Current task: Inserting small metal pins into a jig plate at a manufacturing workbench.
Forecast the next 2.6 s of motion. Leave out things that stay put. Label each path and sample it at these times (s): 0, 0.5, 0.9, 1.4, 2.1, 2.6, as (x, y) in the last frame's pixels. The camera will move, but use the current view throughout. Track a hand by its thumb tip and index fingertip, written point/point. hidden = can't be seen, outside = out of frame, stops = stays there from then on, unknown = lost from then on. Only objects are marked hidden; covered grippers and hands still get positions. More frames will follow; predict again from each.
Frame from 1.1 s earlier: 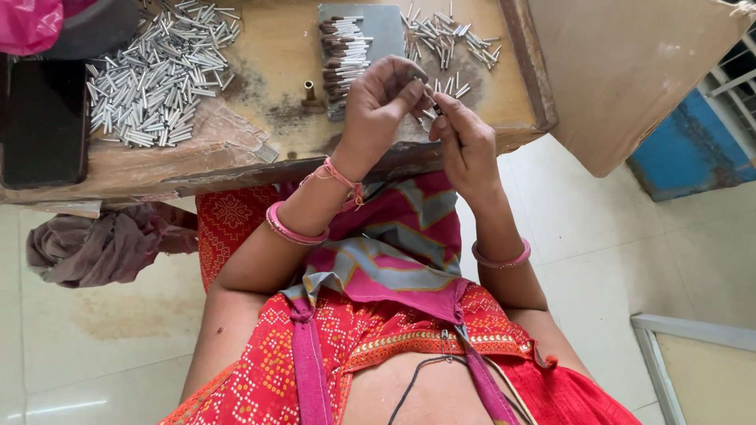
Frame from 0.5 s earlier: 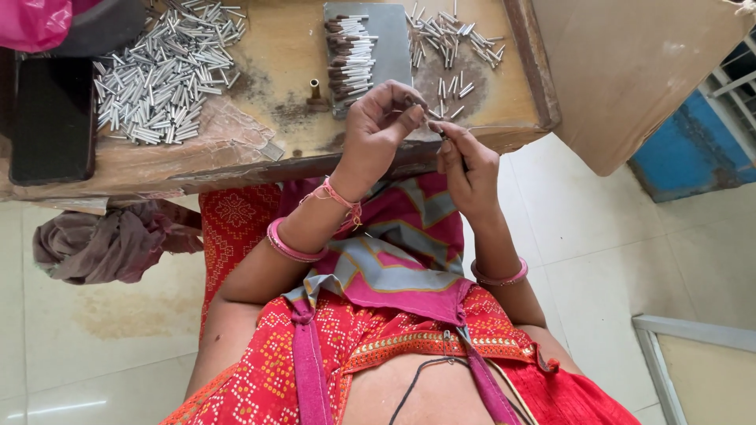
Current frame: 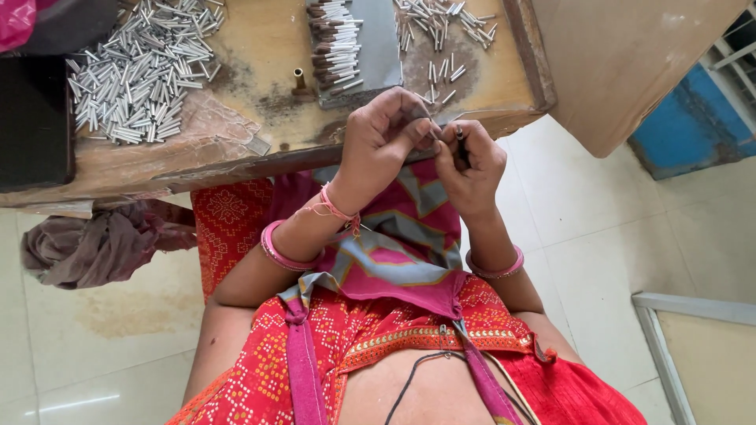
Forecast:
thin dark hand tool: (461, 148) (466, 129) (433, 99) (462, 94) (468, 141) (456, 121)
small metal pin with brown tip: (432, 133) (406, 124) (341, 70) hidden hidden hidden
small metal pin: hidden (424, 99) (417, 96) (427, 86) (439, 126) (437, 123)
left hand: (424, 123)/(424, 117) (398, 129)/(399, 116) (351, 72)/(345, 48) (417, 74)/(410, 78) (431, 120)/(435, 113) (426, 121)/(426, 117)
right hand: (438, 140)/(447, 139) (449, 117)/(449, 122) (425, 97)/(431, 92) (436, 85)/(439, 84) (444, 132)/(446, 136) (466, 120)/(453, 106)

